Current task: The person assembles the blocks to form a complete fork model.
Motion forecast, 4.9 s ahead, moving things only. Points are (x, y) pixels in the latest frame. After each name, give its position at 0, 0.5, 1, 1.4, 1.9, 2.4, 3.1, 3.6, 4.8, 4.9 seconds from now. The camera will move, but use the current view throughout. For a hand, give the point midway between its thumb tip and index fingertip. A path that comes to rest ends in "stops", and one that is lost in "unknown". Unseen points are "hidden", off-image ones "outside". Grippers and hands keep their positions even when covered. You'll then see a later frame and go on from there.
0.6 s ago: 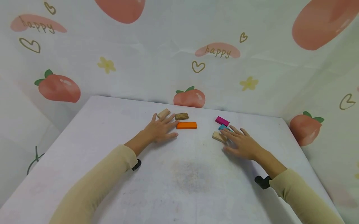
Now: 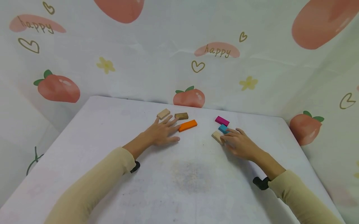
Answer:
long orange block: (187, 126) (188, 127) (189, 127) (190, 128) (192, 129) (193, 131) (196, 135) stops
light wooden block: (218, 138) (215, 139) (215, 139) (215, 139) (208, 144) (201, 149) (195, 153) stops
left hand: (178, 133) (184, 139) (184, 129) (186, 129) (189, 131) (190, 133) (192, 139) (191, 141) stops
right hand: (222, 143) (219, 144) (217, 141) (216, 142) (209, 148) (202, 153) (196, 159) stops

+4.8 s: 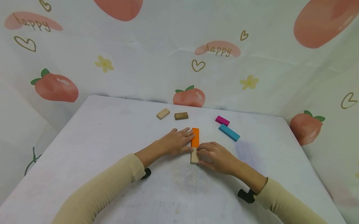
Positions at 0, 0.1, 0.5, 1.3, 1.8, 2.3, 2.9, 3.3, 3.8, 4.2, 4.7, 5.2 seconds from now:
long blue block: (229, 133) (229, 133) (229, 133) (227, 133) (219, 131) (214, 129) (207, 126) (203, 126) (198, 126) (197, 125) stops
right hand: (196, 161) (196, 162) (200, 158) (230, 141) (222, 140) (217, 139) (211, 136) (207, 133) (202, 133) (201, 133) stops

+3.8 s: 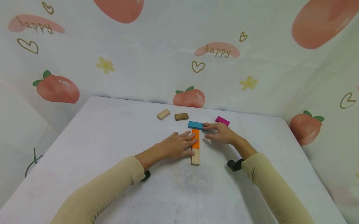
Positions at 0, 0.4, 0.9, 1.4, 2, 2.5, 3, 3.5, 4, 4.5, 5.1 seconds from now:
right hand: (202, 133) (201, 133) (201, 134) (199, 134) (200, 135) (200, 135) (201, 134) (201, 134) (215, 126) (228, 125) (223, 125)

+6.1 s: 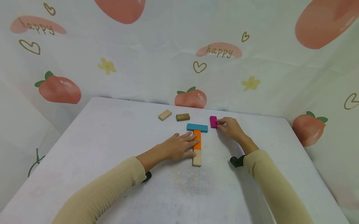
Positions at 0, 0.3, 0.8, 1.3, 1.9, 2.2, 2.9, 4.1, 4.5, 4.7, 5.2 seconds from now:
right hand: (216, 124) (213, 124) (211, 124) (209, 124) (209, 124) (209, 124) (208, 124) (200, 137) (199, 139) stops

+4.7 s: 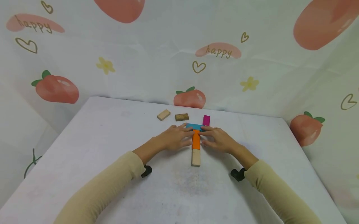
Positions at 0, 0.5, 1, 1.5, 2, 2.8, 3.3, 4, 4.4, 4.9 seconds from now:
dark brown wooden block: (182, 117) (182, 117) (182, 117) (184, 118) (186, 118) (188, 117) (190, 116) hidden hidden hidden
left hand: (192, 138) (180, 122) (176, 121) (180, 124) (184, 125) (188, 125) (192, 128) unknown

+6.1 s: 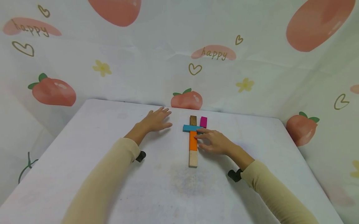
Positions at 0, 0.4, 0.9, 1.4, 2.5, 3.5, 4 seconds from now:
light wooden block: (161, 116) (162, 116) (163, 117) (168, 118) (176, 117) (182, 119) hidden
left hand: (169, 119) (160, 120) (160, 123) (166, 126) (178, 126) (183, 126) unknown

